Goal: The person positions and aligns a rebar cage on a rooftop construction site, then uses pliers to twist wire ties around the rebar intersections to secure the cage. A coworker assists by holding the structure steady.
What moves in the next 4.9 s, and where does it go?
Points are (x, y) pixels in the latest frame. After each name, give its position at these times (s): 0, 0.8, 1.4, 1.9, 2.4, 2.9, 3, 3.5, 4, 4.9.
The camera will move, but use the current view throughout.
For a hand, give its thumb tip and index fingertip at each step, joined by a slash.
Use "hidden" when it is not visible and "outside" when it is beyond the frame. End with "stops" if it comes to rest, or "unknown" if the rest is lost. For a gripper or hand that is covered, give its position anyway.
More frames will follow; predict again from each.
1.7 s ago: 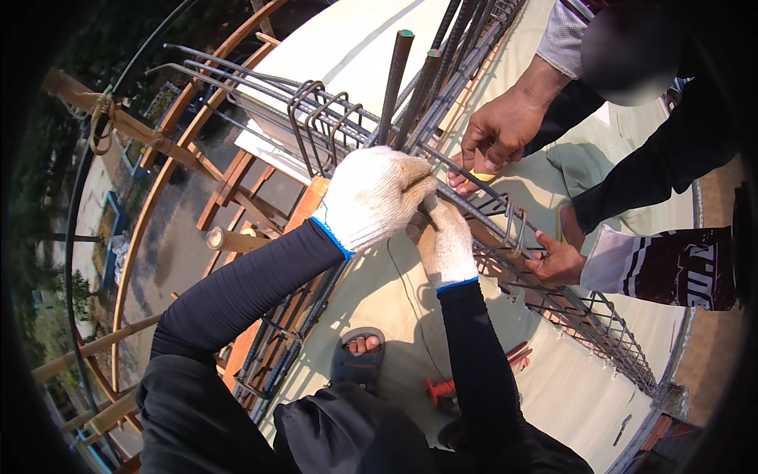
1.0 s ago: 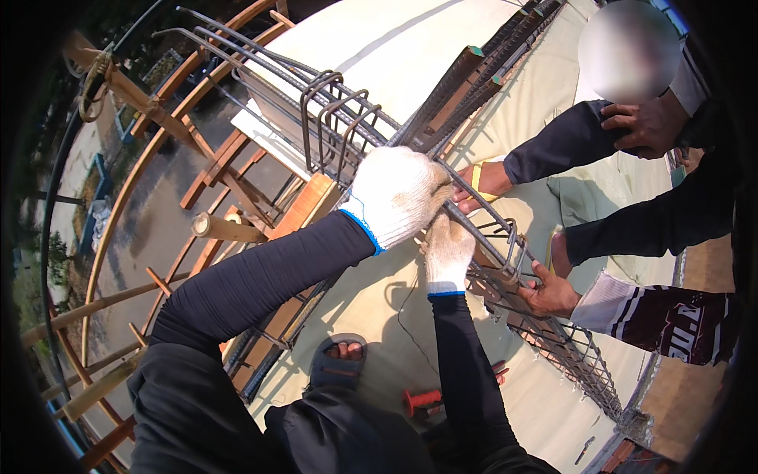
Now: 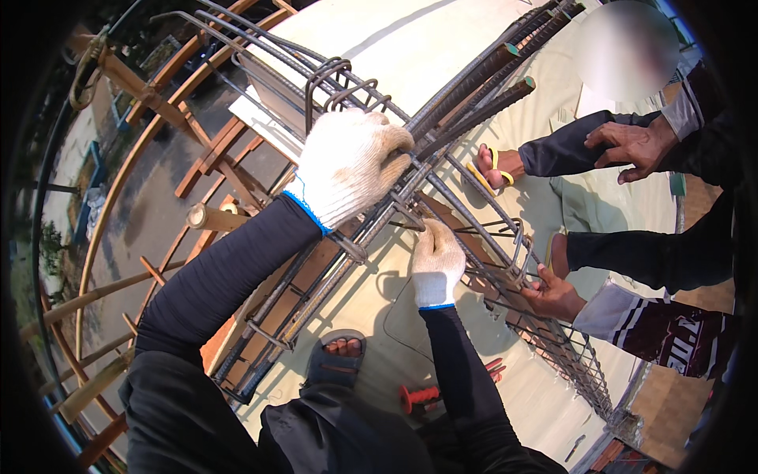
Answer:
length of thin tie wire: (388, 308) (381, 271) (394, 275) (417, 226) (436, 201) (454, 251) (448, 276) (442, 277) (451, 262) (412, 274)
left hand: (406, 159)/(402, 145) (414, 158)/(405, 143) (435, 155)/(419, 146) (436, 158)/(425, 153) (436, 196)/(432, 194) (430, 188)/(435, 175) (434, 198)/(434, 185) (433, 212)/(436, 195) (438, 216)/(440, 173) (408, 133)/(401, 131)
right hand: (426, 226)/(426, 220) (422, 179)/(418, 174) (427, 181)/(425, 173) (432, 193)/(423, 193) (450, 146)/(434, 153) (471, 188)/(446, 176) (473, 190)/(453, 174) (448, 185)/(431, 192) (430, 185)/(419, 182) (451, 171)/(448, 184)

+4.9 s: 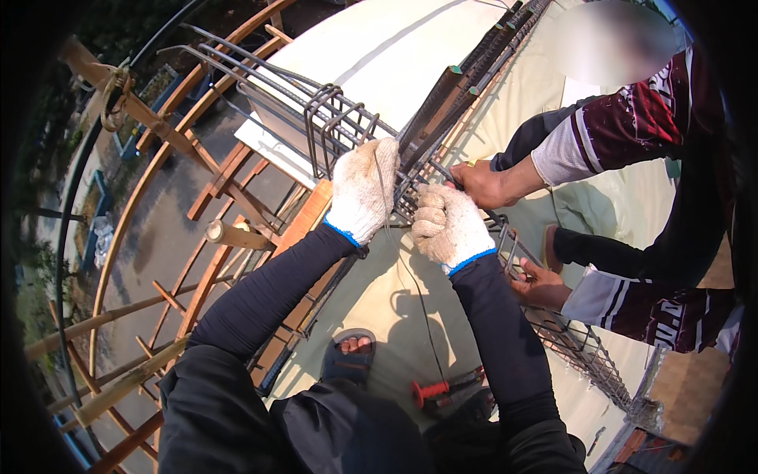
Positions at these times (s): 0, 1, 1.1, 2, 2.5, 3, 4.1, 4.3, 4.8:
red-handled pliers: (473, 378) (473, 378) (473, 378) (473, 378) (473, 378) (471, 367) (446, 310) (443, 265) (411, 215)
length of thin tie wire: (409, 270) (450, 292) (425, 293) (385, 278) stops
left hand: (395, 150)/(390, 150) (416, 182)/(411, 172) (416, 189)/(413, 182) (330, 344)/(327, 334) (323, 237)/(310, 203) (335, 245)/(309, 208) (353, 235)/(331, 193) (379, 214)/(363, 176) (385, 233)/(371, 185)
right hand: (438, 180)/(435, 191) (448, 192)/(430, 198) (448, 180)/(430, 187) (500, 371)/(503, 376) (478, 372)/(480, 369) (459, 396)/(479, 372) (461, 335)/(441, 310) (477, 285)/(457, 273) (444, 222)/(427, 212)

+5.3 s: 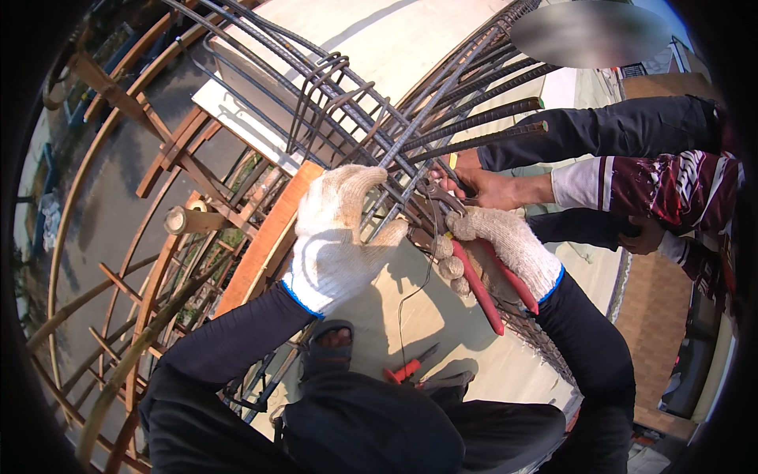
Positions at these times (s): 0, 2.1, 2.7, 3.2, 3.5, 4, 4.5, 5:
red-handled pliers: (467, 241) (354, 195) (377, 194) (508, 286) (486, 239) (370, 164) (369, 150) (354, 172)
length of thin tie wire: (415, 292) (415, 292) (575, 373) (436, 241) hidden hidden hidden hidden
left hand: (386, 225)/(379, 180) (267, 235)/(252, 208) (283, 228)/(271, 199) (411, 285)/(394, 292) (454, 226)/(454, 263) (315, 203)/(315, 129) (302, 206)/(301, 130) (323, 218)/(307, 213)
right hand: (460, 224)/(445, 232) (374, 272)/(384, 253) (562, 355)/(553, 302) (457, 246)/(447, 252) (438, 200)/(391, 195) (357, 125)/(320, 124) (396, 123)/(348, 116) (383, 138)/(335, 133)

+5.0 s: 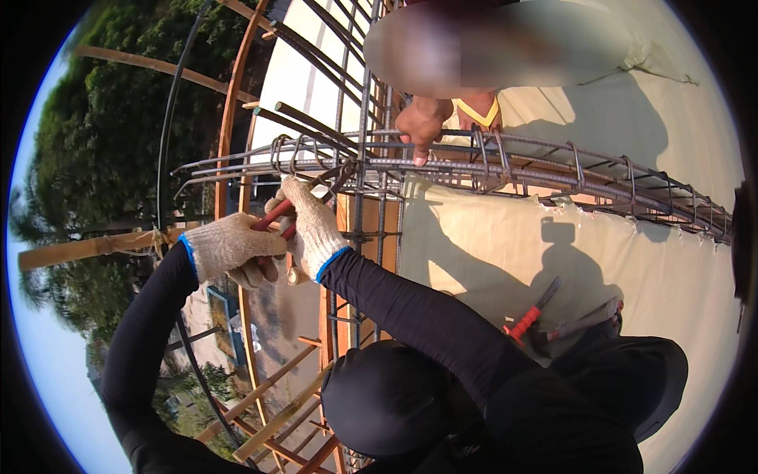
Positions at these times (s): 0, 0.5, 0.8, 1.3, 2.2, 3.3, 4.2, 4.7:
red-handled pliers: (302, 201) (300, 191) (326, 185) (311, 195) (313, 195) (321, 215) (309, 212) (329, 232)
left hand: (276, 242)/(275, 243) (273, 231)/(277, 233) (283, 239)/(268, 206) (293, 238)/(282, 234) (282, 241)/(267, 226) (327, 260)/(325, 262) (298, 244)/(281, 228) (325, 262)/(323, 267)
right hand: (291, 178)/(279, 193) (302, 159)/(282, 178) (290, 171)/(278, 194) (278, 276)/(295, 264) (320, 163)/(301, 178) (310, 193)/(309, 209) (310, 175)/(299, 187) (322, 170)/(327, 204)

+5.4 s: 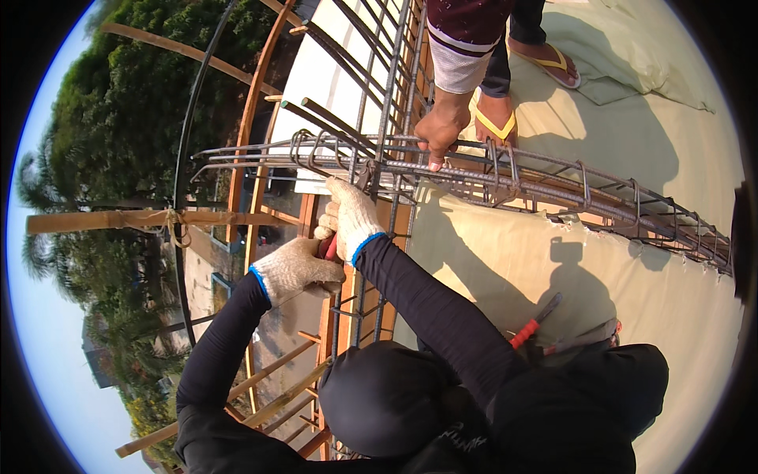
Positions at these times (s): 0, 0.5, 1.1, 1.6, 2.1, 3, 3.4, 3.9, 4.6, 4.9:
red-handled pliers: (340, 228) (340, 223) (337, 221) (313, 219) (319, 216) (324, 201) (313, 209) (428, 269) (574, 297) (546, 262)
length of thin tie wire: hidden hidden hidden hidden hidden hidden hidden hidden (568, 289) (553, 279)
left hand: (343, 263)/(336, 266) (349, 260)/(343, 265) (341, 266)/(341, 276) (299, 236)/(300, 249) (300, 231)/(295, 241) (318, 229)/(322, 235) (335, 281)/(325, 266) (478, 320)/(490, 305) (580, 256)/(591, 266) (535, 214)/(542, 219)
right hand: (330, 176)/(332, 191) (333, 182)/(336, 197) (329, 199)/(325, 213) (330, 199)/(321, 203) (333, 190)/(325, 202) (337, 158)/(322, 176) (289, 198)/(297, 207) (433, 287)/(434, 269) (567, 304)/(564, 278) (559, 322)/(551, 295)

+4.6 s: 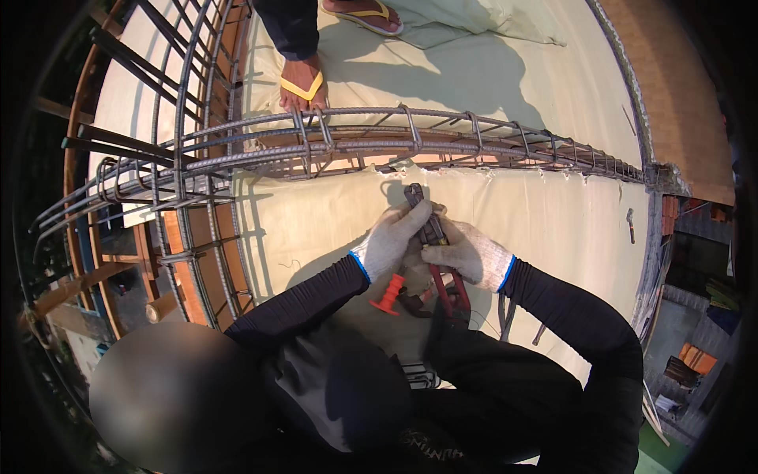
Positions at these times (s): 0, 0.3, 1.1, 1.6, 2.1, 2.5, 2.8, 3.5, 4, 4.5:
red-handled pliers: (434, 243) (393, 219) (380, 232) (362, 200) (369, 205) (417, 250) (423, 245) (351, 271) (384, 250) (379, 269)
length of thin tie wire: (424, 237) (403, 233) (429, 213) (432, 196) (429, 247) (449, 250) (427, 241) (525, 129) (468, 188) (417, 205)
left hand: (427, 202)/(443, 207) (363, 172)/(374, 175) (369, 170)/(375, 179) (327, 146)/(345, 158) (311, 142)/(341, 157) (401, 185)/(417, 211) (383, 168)/(407, 200) (391, 280)/(384, 256) (388, 247)/(392, 242) (388, 224)/(380, 194)
right hand: (429, 253)/(416, 227) (426, 272)/(408, 247) (447, 226)/(443, 227) (476, 211)/(476, 210) (471, 270)/(476, 269) (471, 233)/(468, 193) (425, 258)/(419, 252) (542, 156)/(537, 151) (500, 190)/(494, 192) (462, 197)/(456, 207)

